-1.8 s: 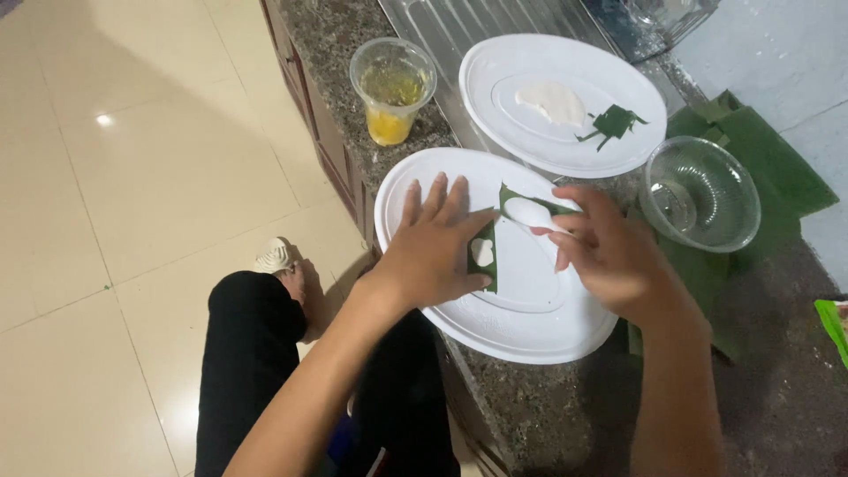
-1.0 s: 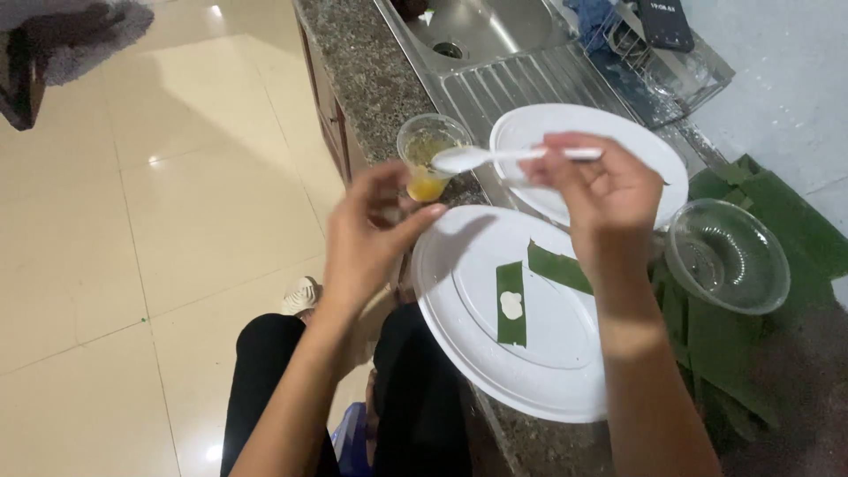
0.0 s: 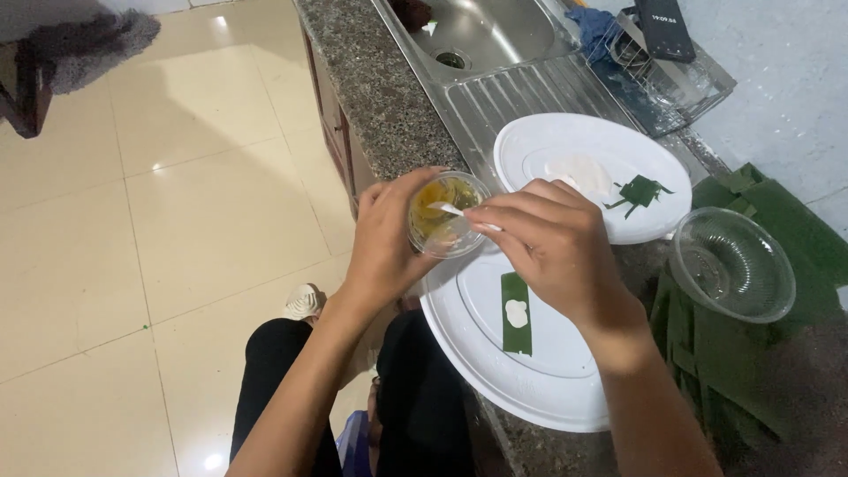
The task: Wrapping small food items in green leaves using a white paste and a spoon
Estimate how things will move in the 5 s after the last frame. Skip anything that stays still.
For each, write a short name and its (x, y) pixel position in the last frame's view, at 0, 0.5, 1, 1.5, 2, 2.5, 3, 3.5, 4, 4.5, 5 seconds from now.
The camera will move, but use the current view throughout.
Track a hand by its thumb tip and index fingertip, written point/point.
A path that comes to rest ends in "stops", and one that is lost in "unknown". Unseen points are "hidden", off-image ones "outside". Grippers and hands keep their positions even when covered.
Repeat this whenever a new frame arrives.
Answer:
white plastic spoon: (473, 219) (462, 224) (461, 227) (482, 210) (472, 223) (510, 219) (590, 292) (577, 311) stops
clear plastic cup of yellow filling: (447, 213) (451, 214) (451, 213) (451, 214) (455, 214) (444, 187) (426, 168) stops
left hand: (453, 243)/(436, 171) (457, 240)/(436, 169) (459, 239)/(434, 167) (458, 240)/(435, 168) (461, 243)/(438, 171) (452, 224)/(419, 142) (420, 195)/(383, 143) (496, 336)/(518, 315) (495, 338)/(513, 320) (498, 340)/(515, 323) (501, 335)/(500, 303)
right hand: (478, 219)/(466, 219) (470, 224)/(458, 223) (472, 228)/(458, 226) (504, 206)/(498, 202) (479, 221)/(467, 217) (551, 214)/(542, 209) (626, 286)/(614, 281) (596, 300)/(586, 299) stops

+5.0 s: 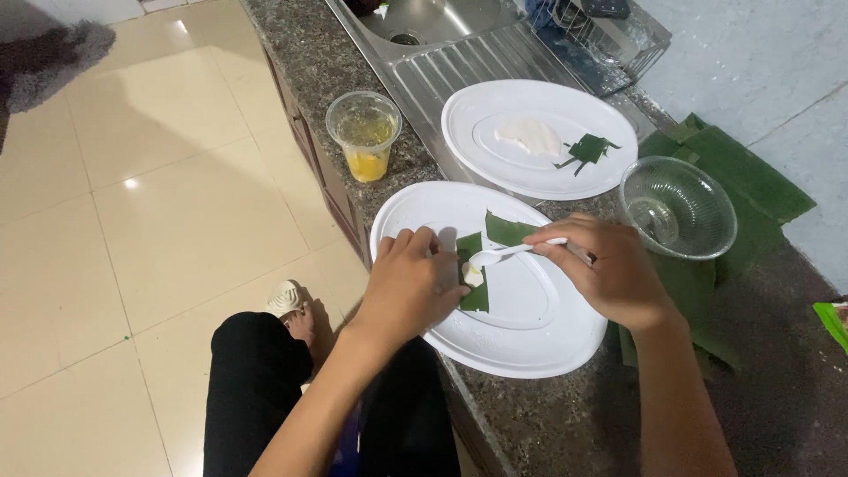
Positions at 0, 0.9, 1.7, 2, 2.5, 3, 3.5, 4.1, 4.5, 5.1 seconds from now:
white plastic spoon: (511, 249) (515, 249) (550, 284) (535, 301) stops
green leaf wrapper with white paste: (473, 273) (472, 272) (472, 268) (468, 211) (472, 230) (455, 234) (455, 233) (457, 239) stops
left hand: (454, 292)/(452, 263) (461, 294)/(456, 261) (461, 244)/(466, 232) (434, 216)/(438, 212) (459, 250)/(465, 235) (448, 238)/(457, 216) (447, 223)/(457, 213) (454, 231)/(461, 221) (454, 234)/(461, 226) (459, 239)/(458, 232)
right hand: (538, 243)/(529, 245) (544, 242)/(534, 242) (557, 264)/(567, 246) (525, 244)/(525, 215) (492, 206)/(491, 185) (467, 216)/(459, 210) (464, 230)/(454, 212) (474, 213)/(468, 203) (476, 214)/(469, 210) (465, 213)/(460, 214)

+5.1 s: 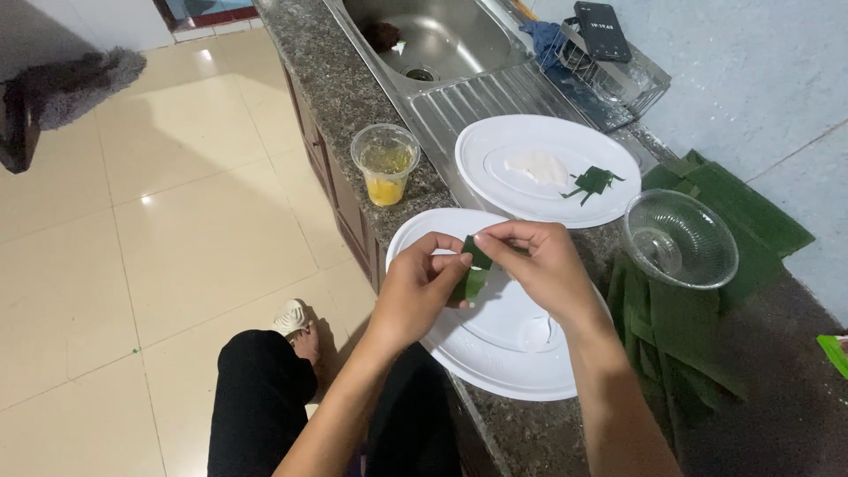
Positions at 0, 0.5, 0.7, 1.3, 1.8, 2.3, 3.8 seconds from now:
green leaf wrapper with white paste: (474, 264) (478, 273) (474, 266) (472, 262) (483, 240) (474, 242) (473, 259)
left hand: (472, 263)/(470, 256) (473, 269)/(472, 264) (465, 266)/(463, 261) (473, 251)/(469, 228) (477, 259)/(476, 241) (473, 244)/(477, 238) (474, 249)/(474, 248)
right hand: (478, 238)/(473, 239) (469, 244)/(466, 244) (478, 243)/(472, 244) (481, 242)/(476, 229) (492, 231)/(500, 215) (485, 243)/(480, 235) (486, 245)/(478, 245)

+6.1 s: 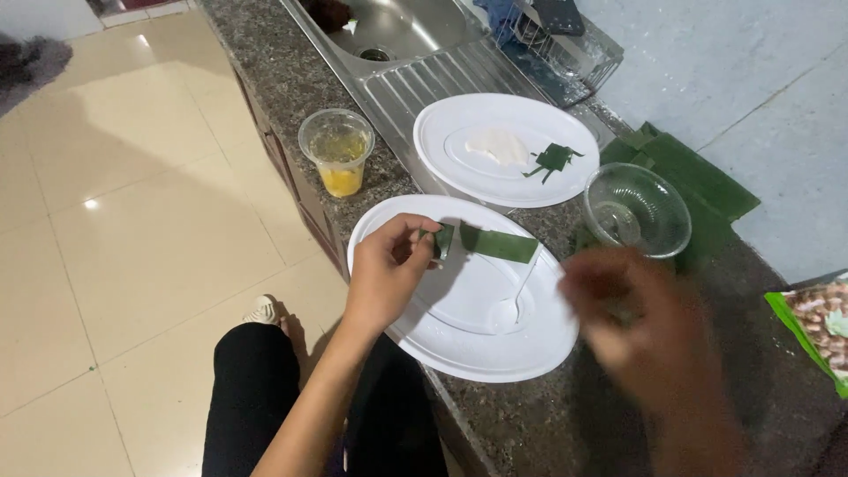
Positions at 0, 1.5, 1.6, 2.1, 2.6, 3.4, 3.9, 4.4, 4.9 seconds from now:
green leaf wrapper with white paste: (439, 241) (460, 208) (457, 209) (444, 213) (445, 211) (285, 150) (449, 189) (439, 213) (469, 244)
thin green leaf strip: hidden (476, 271) (472, 296) (447, 304) (445, 301) (506, 173) (474, 260) (553, 320) (494, 218)
left hand: (428, 237)/(441, 233) (466, 220)/(466, 210) (460, 220)/(460, 212) (453, 228)/(454, 223) (453, 227)/(455, 222) (284, 154)/(296, 154) (445, 193)/(453, 194) (435, 216)/(446, 212) (471, 248)/(470, 232)
right hand: (580, 308)/(573, 293) (482, 234)/(477, 221) (475, 236)/(471, 225) (466, 230)/(457, 223) (463, 226)/(463, 221) (775, 214)/(769, 205) (488, 266)/(477, 266) (668, 285)/(668, 294) (530, 202)/(527, 199)

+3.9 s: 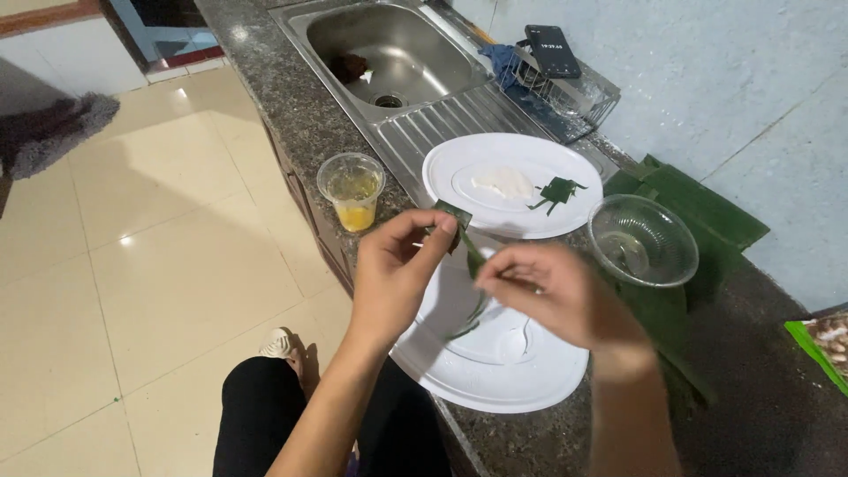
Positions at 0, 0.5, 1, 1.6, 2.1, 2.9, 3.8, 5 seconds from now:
green leaf wrapper with white paste: (452, 220) (444, 242) (474, 271) (487, 276) (474, 265) (469, 284) (458, 293) (465, 290)
thin green leaf strip: (477, 285) (557, 343) (496, 246) (494, 255) (476, 271) (463, 292) stops
left hand: (448, 224)/(455, 224) (441, 246)/(451, 241) (476, 275)/(475, 260) (485, 282)/(487, 275) (469, 270)/(470, 263) (466, 292)/(469, 288) (456, 297)/(460, 301) (459, 292)/(460, 299)
right hand: (491, 291)/(482, 292) (677, 310)/(679, 319) (530, 230)/(528, 228) (506, 226)/(510, 214) (478, 239)/(472, 243) (467, 260)/(464, 261) (467, 260)/(461, 265) (460, 269)/(453, 267)

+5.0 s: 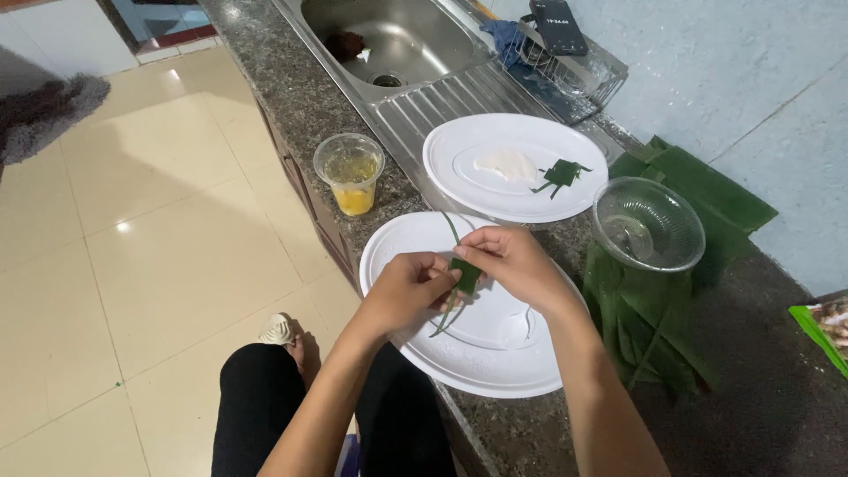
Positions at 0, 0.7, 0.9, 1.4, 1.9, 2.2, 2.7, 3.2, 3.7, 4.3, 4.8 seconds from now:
green leaf wrapper with white paste: (465, 276) (474, 269) (477, 271) (499, 276) (495, 285) (499, 280) (491, 253) (487, 250) (492, 272) (480, 291) (478, 298)
thin green leaf strip: (457, 276) (471, 271) (476, 272) (501, 274) (495, 285) (499, 280) (494, 280) (494, 293) (483, 286) (475, 297) hidden
left hand: (459, 277)/(460, 284) (468, 272)/(469, 277) (472, 272)/(472, 279) (493, 280)/(494, 285) (487, 291)/(491, 292) (488, 284)/(493, 287) (484, 255)/(487, 259) (481, 250)/(486, 255) (481, 276)/(483, 280) (470, 308)/(464, 297) (475, 298)/(466, 298)
right hand: (460, 254)/(453, 252) (469, 246)/(465, 243) (477, 247)/(476, 243) (502, 257)/(502, 255) (500, 262)/(500, 260) (505, 255)/(501, 250) (500, 277)/(491, 271) (491, 291)/(499, 270) (502, 269)/(492, 254) (484, 286)/(489, 269) (484, 297)/(486, 286)

